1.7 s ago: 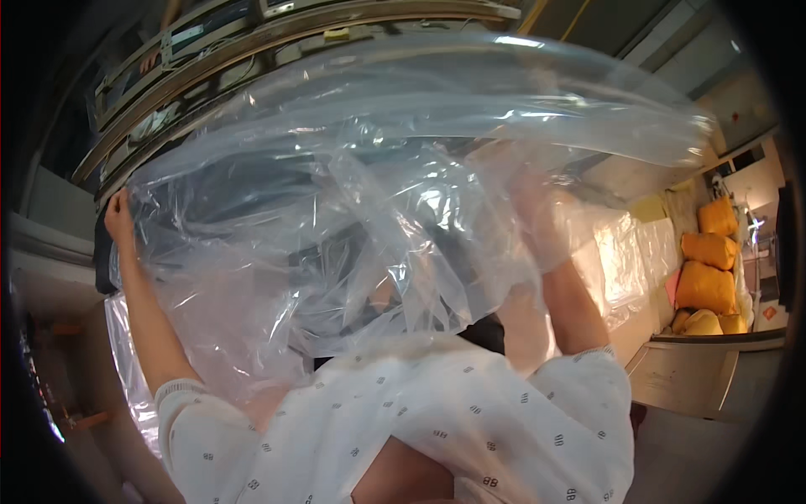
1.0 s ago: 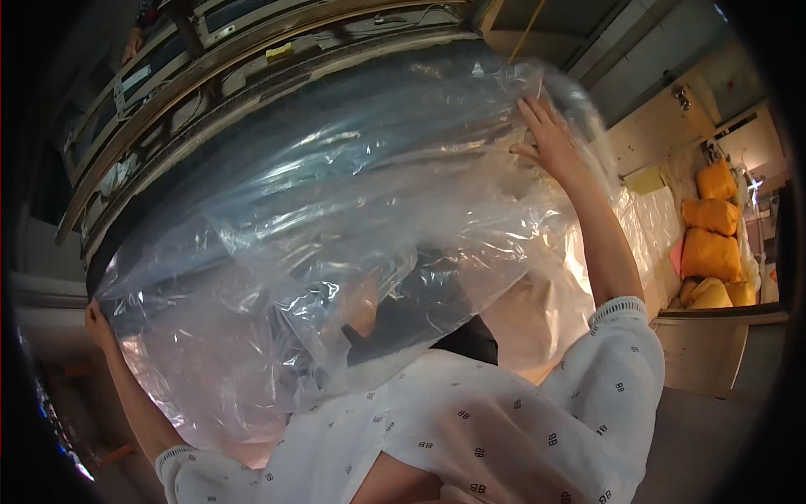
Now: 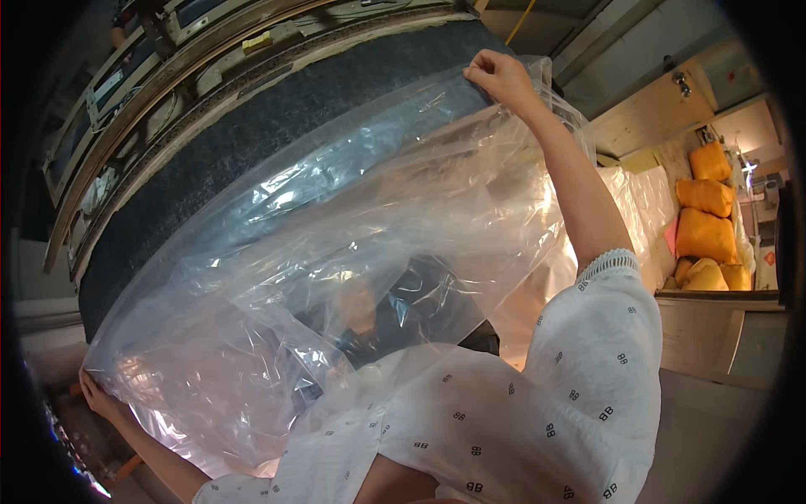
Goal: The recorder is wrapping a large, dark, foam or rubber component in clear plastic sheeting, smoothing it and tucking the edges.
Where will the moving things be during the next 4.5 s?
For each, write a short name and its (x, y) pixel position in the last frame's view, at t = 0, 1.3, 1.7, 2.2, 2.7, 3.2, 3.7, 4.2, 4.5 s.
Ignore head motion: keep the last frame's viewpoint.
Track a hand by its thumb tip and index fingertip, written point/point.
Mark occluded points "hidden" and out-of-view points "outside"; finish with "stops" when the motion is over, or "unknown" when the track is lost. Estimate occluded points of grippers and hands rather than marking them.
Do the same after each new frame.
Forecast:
large clear plastic bag: (321, 258) (265, 225) (274, 216) (271, 217) (321, 228) (350, 239) (281, 286) (275, 269) (270, 269)
left hand: (83, 374)/(83, 365) (72, 267)/(73, 268) (67, 287)/(72, 286) (59, 304)/(59, 303) (184, 138)/(174, 132) (242, 212)/(242, 223) (100, 299)/(101, 303) (82, 272)/(80, 277) (86, 265)/(83, 269)
right hand: (470, 73)/(477, 72) (446, 8)/(460, 9) (454, 0)/(466, 6) (530, 7)/(521, 15) (502, 55)/(481, 58) (453, 74)/(471, 52) (416, 112)/(425, 71) (495, 234)/(491, 240) (454, 235)/(454, 227)

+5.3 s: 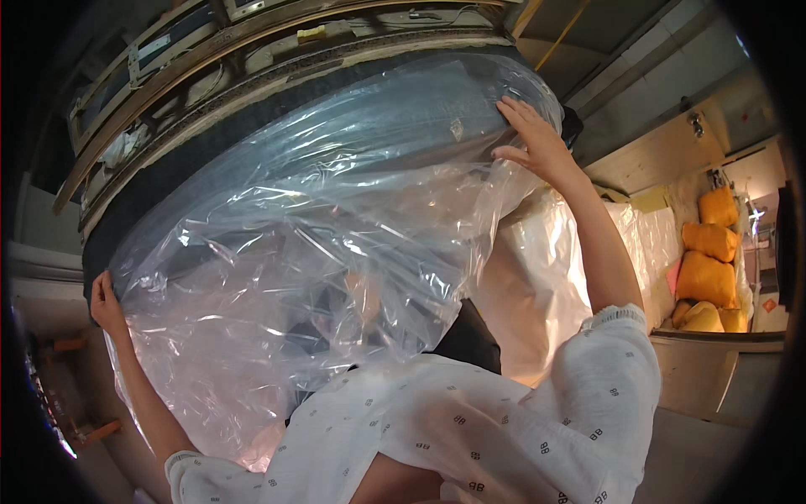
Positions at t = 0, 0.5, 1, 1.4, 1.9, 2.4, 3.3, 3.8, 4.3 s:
large clear plastic bag: (321, 246) (302, 215) (314, 238) (291, 246) (277, 214) (272, 193) (248, 248) (269, 256) (269, 245)
left hand: (102, 276)/(103, 273) (101, 276)/(100, 270) (90, 342)/(88, 333) (72, 323)/(72, 314) (96, 200)/(96, 204) (95, 203)/(99, 207) (87, 285)/(81, 282) (226, 358)/(228, 353) (273, 333)/(270, 339)
right hand: (499, 142)/(502, 106) (479, 59)/(491, 64) (460, 72)/(465, 69) (479, 14)/(471, 18) (462, 33)/(465, 34) (472, 29)/(488, 34) (519, 75)/(512, 62) (476, 259)/(455, 198) (390, 258)/(359, 234)

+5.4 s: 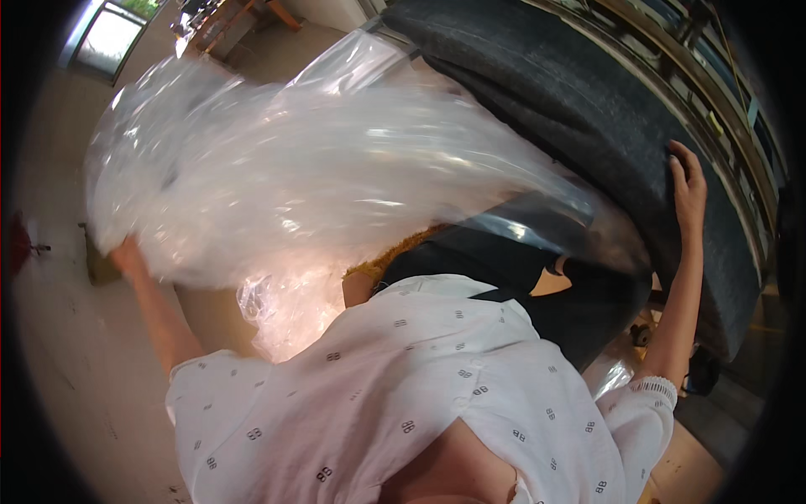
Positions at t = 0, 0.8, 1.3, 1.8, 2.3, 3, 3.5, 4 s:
large clear plastic bag: (315, 176) (372, 196) stops
round clear plastic sheet: hidden hidden hidden (588, 401) (578, 420) (572, 417) (570, 448) (570, 458)
left hand: (119, 253)/(113, 252) (381, 131)/(372, 107) (335, 290)/(333, 278) (372, 182)/(369, 187) (644, 135)/(647, 134) (669, 128)/(666, 122) (701, 139)/(697, 129) (650, 384)/(675, 381)
right hand: (674, 151)/(671, 137) (694, 180)/(690, 172) (728, 283)/(729, 274) (617, 415)/(619, 410) (606, 399)/(605, 398) (598, 402)/(597, 403) (582, 465)/(584, 459) (643, 425)/(642, 423)

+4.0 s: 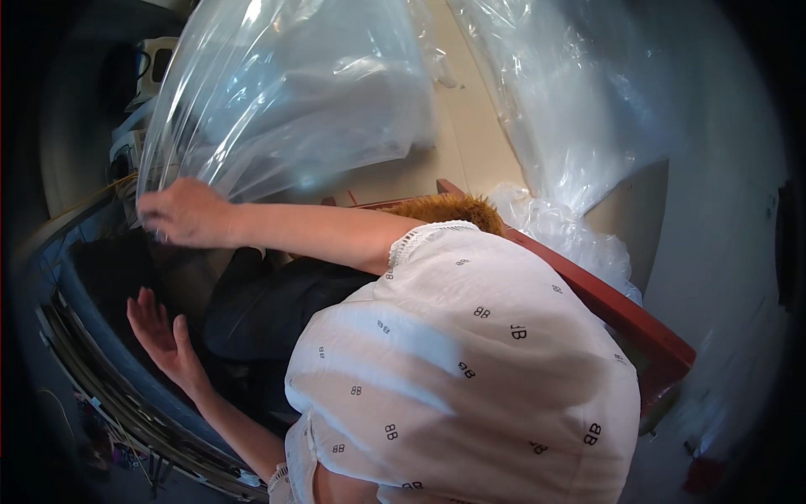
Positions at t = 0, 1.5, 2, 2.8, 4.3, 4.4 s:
round clear plastic sheet: (290, 94) (226, 377) (256, 458) (264, 462) (313, 491) (313, 491)
right hand: (153, 219)/(156, 217) (128, 338)/(110, 326) (84, 331)/(81, 330) unknown

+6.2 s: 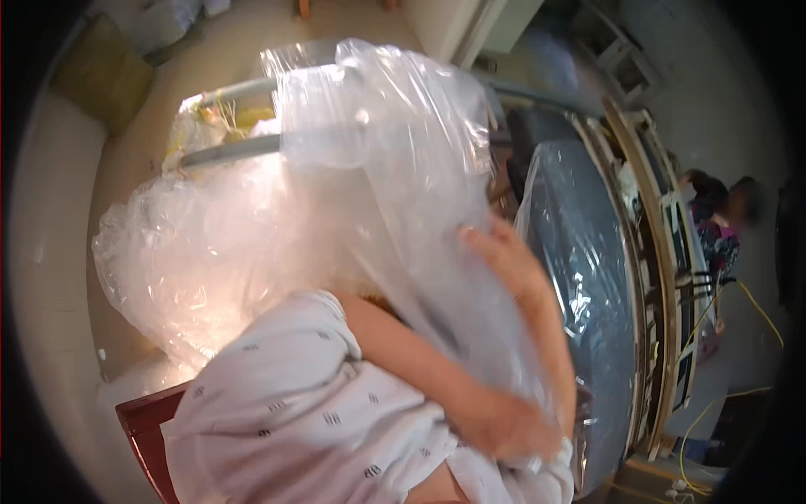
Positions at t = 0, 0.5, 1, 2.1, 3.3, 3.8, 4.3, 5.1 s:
round clear plastic sheet: (586, 283) (586, 283) (586, 283) (586, 283) (564, 313) (570, 324) (560, 337) (534, 354)
long translucent plastic sheet: (422, 208) (594, 356) (503, 466) (607, 384) (544, 335) (543, 348) (545, 356) (532, 379)
left hand: (518, 454)/(529, 451) (606, 305)/(643, 263) (607, 404)/(604, 400) (627, 78)/(628, 81) (587, 196)/(585, 183) (597, 195)/(596, 190) (576, 155)/(571, 149) (508, 57)/(504, 54)
right hand: (494, 236)/(488, 227) (604, 411)/(617, 411) outside (622, 476)/(613, 481) (583, 485)/(579, 492) (563, 501)/outside (570, 496)/(569, 491) (605, 449)/(607, 448)

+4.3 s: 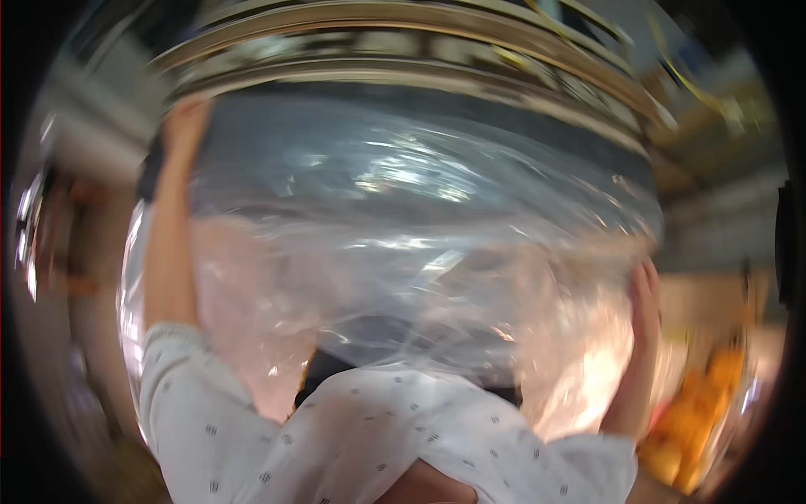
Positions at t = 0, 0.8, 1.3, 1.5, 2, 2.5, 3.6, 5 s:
round clear plastic sheet: (403, 202) (451, 217) (441, 224) (478, 192) (436, 175) (437, 171) (457, 184) (499, 339)
long translucent plastic sheet: (403, 252) (442, 257) (435, 260) (451, 225) (425, 214) (427, 210) (451, 227) (511, 343)
left hand: (206, 103)/(203, 105) (114, 156)/(115, 156) (101, 221)/(102, 216) (98, 175)/(102, 169) (164, 104)/(161, 109) (177, 86)/(174, 91) (127, 119)/(121, 117) (135, 126)/(136, 121)
right hand: (640, 268)/(635, 259) (611, 187)/(612, 182) (604, 165)/(606, 164) (687, 135)/(685, 131) (624, 130)/(624, 131) (624, 130)/(634, 139) (629, 185)/(631, 192) (586, 419)/(586, 419)

